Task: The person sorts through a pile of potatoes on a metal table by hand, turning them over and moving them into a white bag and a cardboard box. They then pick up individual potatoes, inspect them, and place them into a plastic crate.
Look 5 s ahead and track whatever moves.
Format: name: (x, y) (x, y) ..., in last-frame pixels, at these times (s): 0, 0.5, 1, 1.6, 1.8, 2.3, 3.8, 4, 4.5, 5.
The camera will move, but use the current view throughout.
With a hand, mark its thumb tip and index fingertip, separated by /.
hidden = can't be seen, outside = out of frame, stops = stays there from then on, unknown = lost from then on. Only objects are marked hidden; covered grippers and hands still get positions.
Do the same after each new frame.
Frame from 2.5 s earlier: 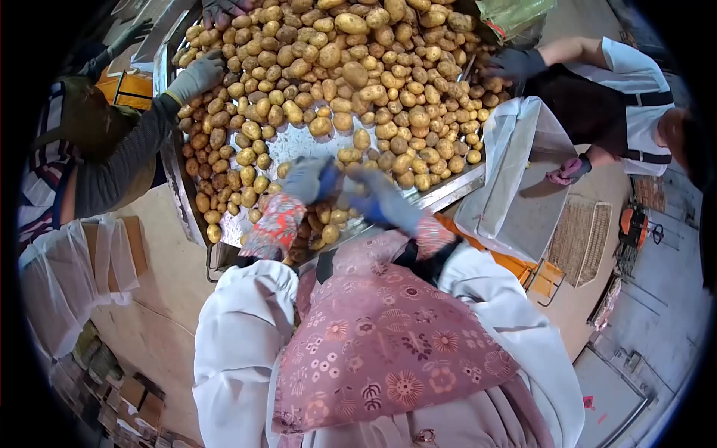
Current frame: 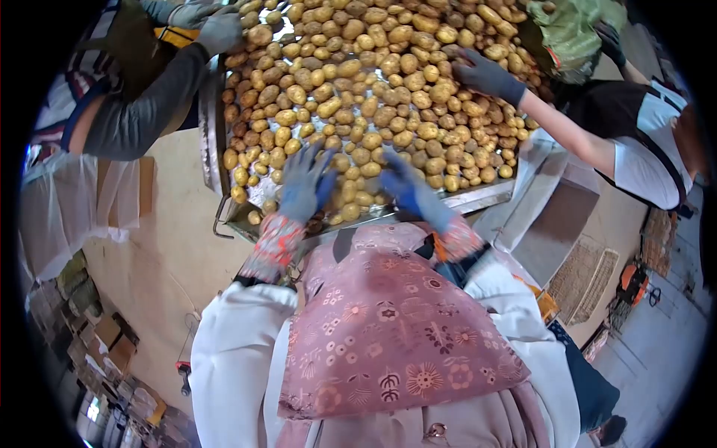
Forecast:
small yellow potato: hidden hidden (427, 133) (496, 208) (540, 236) hidden hidden hidden hidden hidden
pair of round potatoes: hidden hidden hidden hidden hidden hidden (448, 185) (457, 215) (554, 247) hidden
left hand: (330, 179)/(329, 153) (299, 152)/(294, 133) (302, 180)/(290, 154) (304, 216)/(303, 193) (371, 214)/(388, 196) (345, 207)/(341, 176) (366, 135)/(367, 112) (357, 162)/(362, 137) (355, 178)/(354, 172) (338, 149)/(343, 141)
right hand: (391, 186)/(388, 167) (356, 194)/(346, 175) (442, 123)/(443, 116) (509, 207)/(501, 192) (528, 219)/(526, 204) (376, 203)/(382, 189) (443, 182)/(440, 159) (466, 203)/(457, 185) (559, 250)/(555, 242) (381, 153)/(371, 147)

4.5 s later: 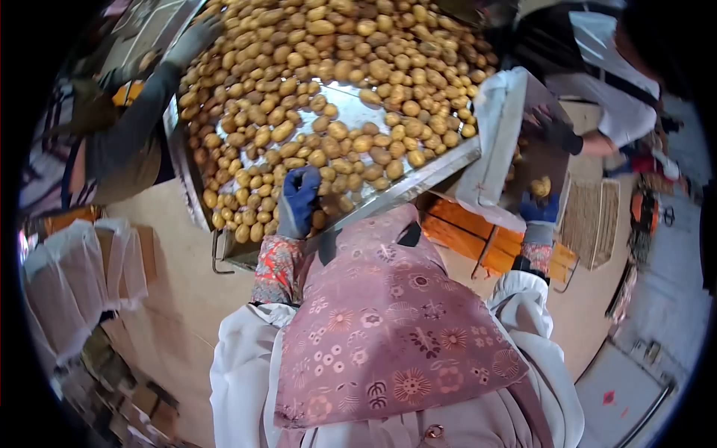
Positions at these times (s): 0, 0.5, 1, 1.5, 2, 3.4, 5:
left hand: (314, 176)/(314, 172) (292, 156)/(297, 149) (280, 224)/(272, 208) (286, 229)/(270, 210) (274, 228)/(260, 211) (299, 171)/(289, 149) (242, 100)/(231, 109)
right hand: (548, 188)/(541, 182) (337, 150)/(328, 148) (351, 177)/(352, 162) (350, 191)/(346, 172) (350, 114)/(352, 98) (398, 181)/(399, 154) (300, 141)/(287, 132)

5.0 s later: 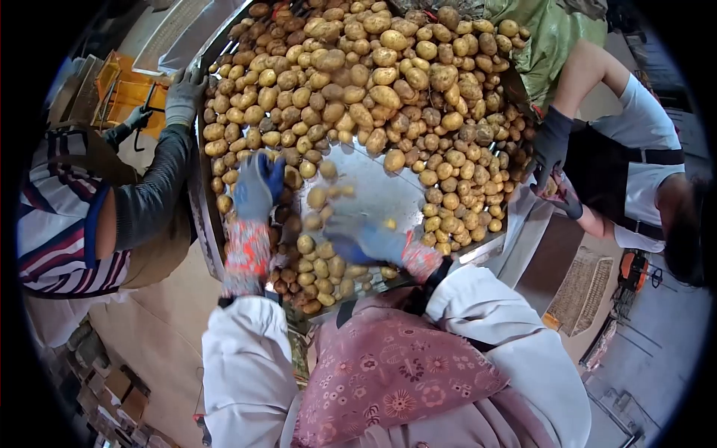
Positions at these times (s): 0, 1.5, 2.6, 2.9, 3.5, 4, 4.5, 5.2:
oval brown potato: hidden (358, 210) (398, 254) (415, 263) (356, 261) hidden hidden hidden
left hand: (283, 165)/(268, 171) (334, 235)/(313, 205) (326, 278)/(324, 259) (337, 277)/(339, 262) (302, 271)/(322, 255) (335, 281)/(331, 265) (261, 269)/(249, 252) (257, 156)/(247, 141)
right hand: (342, 225)/(328, 211) (392, 266)/(387, 251) (410, 237)/(382, 237) (412, 270)/(404, 246) (351, 271)/(351, 254) (410, 231)/(415, 218) (381, 262)/(381, 243) (325, 186)/(313, 158)

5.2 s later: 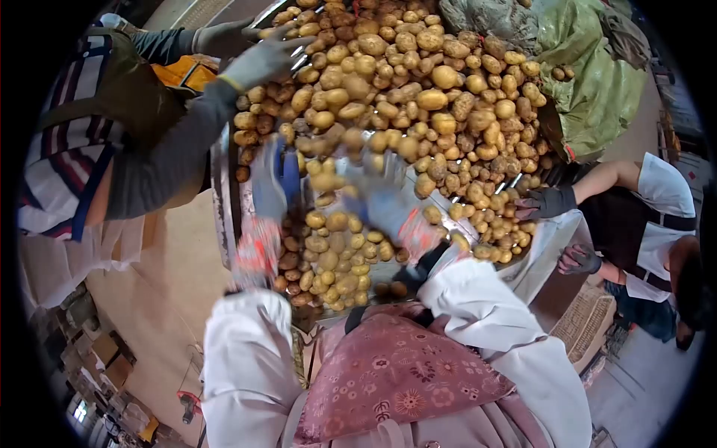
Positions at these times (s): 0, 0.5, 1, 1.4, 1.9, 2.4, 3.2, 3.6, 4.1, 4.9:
left hand: (292, 155)/(283, 137) (357, 234)/(354, 210) (306, 296)/(301, 280) (338, 251)/(328, 224) (310, 220)/(302, 198) (292, 265)/(275, 240) (347, 287)/(342, 263) (305, 303)/(305, 282) (272, 164)/(264, 135) (313, 210)/(308, 184)
right hand: (355, 195)/(348, 165) (444, 226)/(444, 206) (403, 247)/(407, 227) (362, 283)/(362, 249) (356, 290)/(359, 259) (424, 277)/(436, 243) (408, 283)/(413, 257) (434, 271)/(438, 248) (452, 100)/(450, 87) (386, 227)/(379, 202)

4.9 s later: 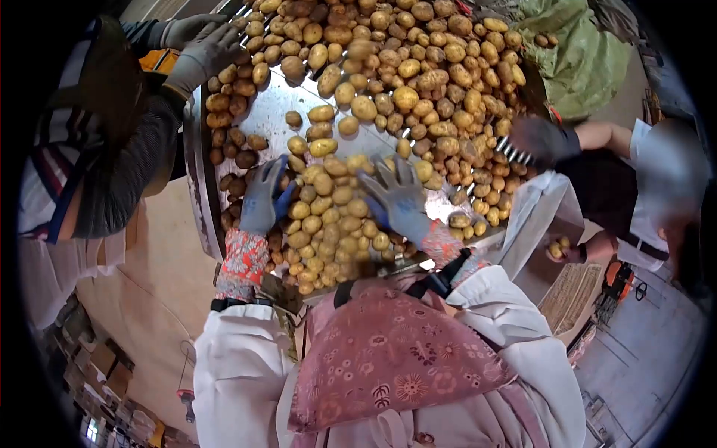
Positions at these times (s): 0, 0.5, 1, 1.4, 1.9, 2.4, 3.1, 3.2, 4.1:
pair of round potatoes: hidden hidden hidden hidden (375, 198) (419, 235) hidden hidden hidden
left hand: (291, 183)/(284, 157) (352, 224)/(354, 197) (385, 185)/(385, 162) (336, 168)/(326, 152) (376, 136)/(368, 109) (370, 229)/(366, 208) (387, 216)/(385, 194) (381, 221)/(381, 198) (318, 222)/(309, 200)
right hand: (369, 196)/(359, 170) (385, 252)/(383, 229) (426, 188)/(420, 180) (397, 130)/(387, 96) (378, 210)/(383, 179) (431, 225)/(405, 212) (416, 278)/(417, 263) (386, 263)/(389, 252) (464, 280)/(471, 256)

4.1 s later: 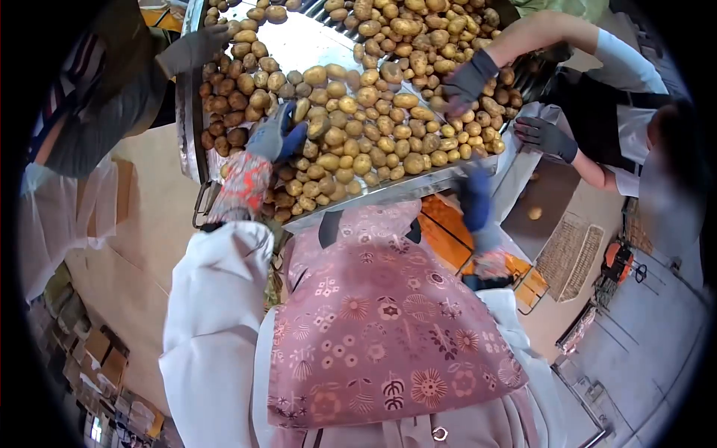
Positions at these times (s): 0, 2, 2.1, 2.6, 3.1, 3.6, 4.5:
large yellow potatoes: hidden (368, 131) (386, 129) (408, 165) hidden hidden hidden
left hand: (298, 128)/(290, 110) (292, 128)/(297, 107) (297, 142)/(300, 127) (317, 161)/(312, 145) (341, 73)/(341, 53) (294, 53)/(291, 34) (265, 123)/(247, 106)
right hand: (458, 186)/(463, 165) (365, 158)/(358, 136) (401, 126)/(377, 114) (423, 149)/(402, 143) (414, 172)/(424, 145) (326, 159)/(331, 139) (528, 197)/(503, 176)

